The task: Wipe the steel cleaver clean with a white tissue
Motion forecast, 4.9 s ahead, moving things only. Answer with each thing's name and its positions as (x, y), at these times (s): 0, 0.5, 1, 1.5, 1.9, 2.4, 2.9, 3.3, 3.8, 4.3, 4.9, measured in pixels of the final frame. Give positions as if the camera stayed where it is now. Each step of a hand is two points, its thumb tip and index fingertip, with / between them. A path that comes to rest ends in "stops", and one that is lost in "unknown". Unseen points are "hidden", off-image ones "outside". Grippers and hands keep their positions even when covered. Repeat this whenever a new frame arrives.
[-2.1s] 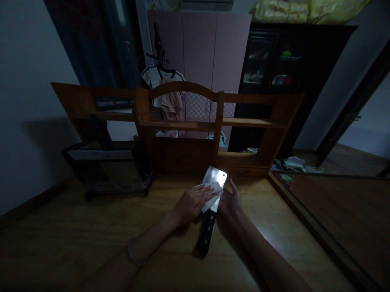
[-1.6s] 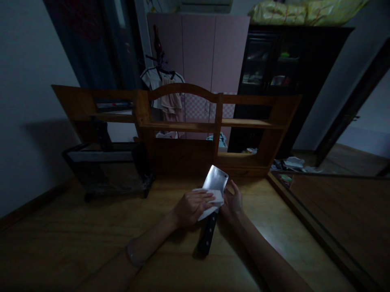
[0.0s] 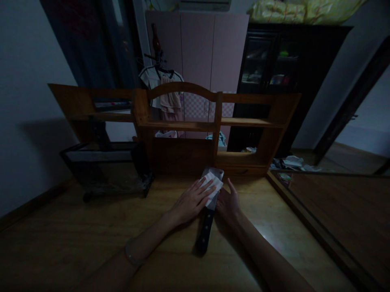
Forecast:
steel cleaver with black handle: (209, 206) (206, 206) (207, 206) (207, 206) (207, 206) (206, 206) (208, 206) (206, 209) (206, 214) stops
white tissue: (212, 187) (203, 181) (210, 186) (206, 182) (210, 185) (205, 182) (210, 186) (202, 182) (207, 186) (204, 183) (198, 180)
left hand: (209, 199)/(218, 187) (203, 191)/(208, 177) (208, 195)/(218, 185) (204, 191)/(211, 178) (208, 195)/(217, 184) (203, 190)/(210, 178) (209, 195)/(218, 185) (200, 188)/(208, 178) (206, 193)/(215, 183) (202, 189)/(210, 179) (197, 185)/(204, 175)
right hand: (225, 180)/(212, 181) (223, 180)/(211, 180) (223, 181)/(212, 180) (223, 180)/(213, 180) (224, 181)/(213, 180) (222, 180)/(210, 180) (224, 180)/(212, 180) (218, 180)/(203, 183) (217, 181)/(202, 186) (217, 180)/(204, 187) (214, 181)/(201, 191)

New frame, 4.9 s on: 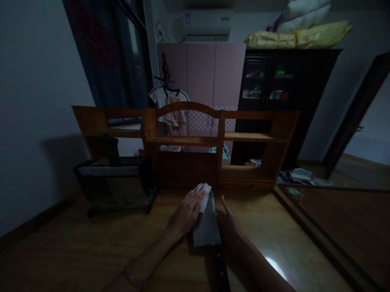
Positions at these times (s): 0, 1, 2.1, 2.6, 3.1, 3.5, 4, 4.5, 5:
white tissue: (203, 196) (207, 197) (204, 199) (208, 200) (216, 210) (202, 197) (205, 198) (211, 201) (210, 202)
left hand: (202, 201)/(209, 191) (204, 204)/(210, 191) (203, 203)/(209, 194) (205, 208)/(215, 197) (213, 217)/(224, 207) (200, 200)/(206, 191) (203, 204)/(210, 193) (208, 208)/(216, 197) (207, 208)/(216, 198)
right hand: (219, 197)/(206, 208) (218, 196)/(206, 207) (218, 197)/(207, 207) (220, 196)/(208, 203) (221, 196)/(212, 200) (219, 196)/(204, 205) stops

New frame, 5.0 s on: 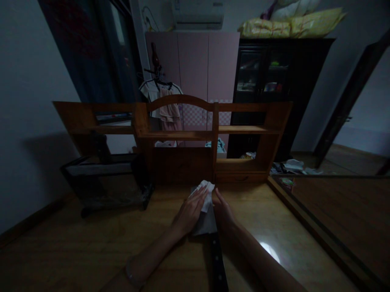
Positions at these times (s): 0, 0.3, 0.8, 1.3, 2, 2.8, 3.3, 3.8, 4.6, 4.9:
white tissue: (206, 195) (199, 192) (199, 192) (199, 192) (203, 191) (208, 196) (201, 192) (201, 191) (205, 193) (199, 190)
left hand: (203, 201)/(211, 191) (197, 195)/(203, 187) (198, 196)/(203, 186) (198, 195)/(204, 186) (201, 197)/(208, 187) (205, 203)/(214, 193) (199, 197)/(205, 186) (200, 197)/(207, 186) (203, 200)/(211, 189) (198, 196)/(204, 185)

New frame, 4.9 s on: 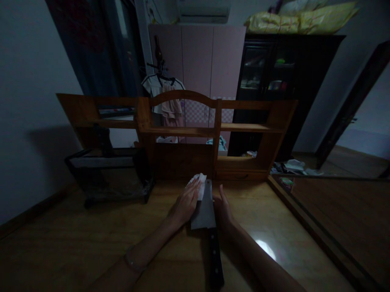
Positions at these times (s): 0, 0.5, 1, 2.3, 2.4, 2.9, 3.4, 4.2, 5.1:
steel cleaver with black handle: (207, 221) (210, 219) hidden (213, 211) (214, 211) (214, 208) stops
white tissue: (199, 186) (205, 189) (212, 195) (219, 203) (219, 203) (206, 187) (218, 201) stops
left hand: (198, 192)/(204, 181) (204, 197)/(211, 186) (208, 201)/(217, 191) (216, 212)/(227, 199) (216, 214)/(227, 202) (204, 197)/(211, 184) (213, 210)/(225, 199) (209, 206)/(219, 193) (209, 206)/(221, 197)

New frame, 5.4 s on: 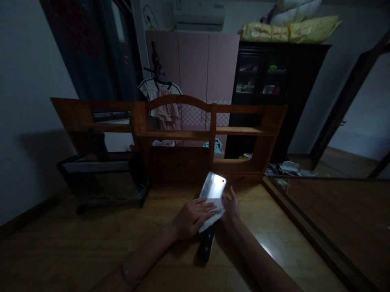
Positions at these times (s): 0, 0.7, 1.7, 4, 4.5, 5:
steel cleaver with black handle: (210, 210) (208, 211) (203, 213) (194, 209) (196, 211) (198, 215)
white tissue: (213, 213) (211, 209) (209, 195) (216, 182) (213, 182) (210, 181)
left hand: (207, 217)/(220, 215) (203, 214)/(216, 209) (209, 210)/(217, 196) (193, 193)/(195, 197) (197, 193)/(200, 195) (198, 200)/(200, 199)
right hand: (227, 187)/(216, 189) (225, 187)/(213, 189) (217, 189)/(207, 192) (220, 188)/(216, 175) unknown

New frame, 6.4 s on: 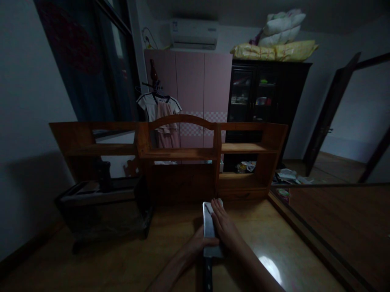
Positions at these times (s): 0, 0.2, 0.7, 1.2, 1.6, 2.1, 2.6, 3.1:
white tissue: (211, 208) (214, 208) (205, 213) (213, 209) (209, 209) (207, 210) (208, 213) (206, 216)
left hand: (218, 244)/(218, 218) (219, 243)/(219, 223) (219, 249)/(219, 217) (219, 247)/(219, 222) (221, 245)/(221, 219) (204, 211)/(215, 214) (202, 210)/(216, 216) (200, 210)/(216, 215)
right hand: (213, 214)/(211, 201) (215, 212)/(215, 201) (206, 223)/(200, 210) (214, 215)/(214, 203) (211, 220)/(208, 206) (208, 221)/(203, 209) (213, 218)/(209, 205) (209, 221)/(205, 209)

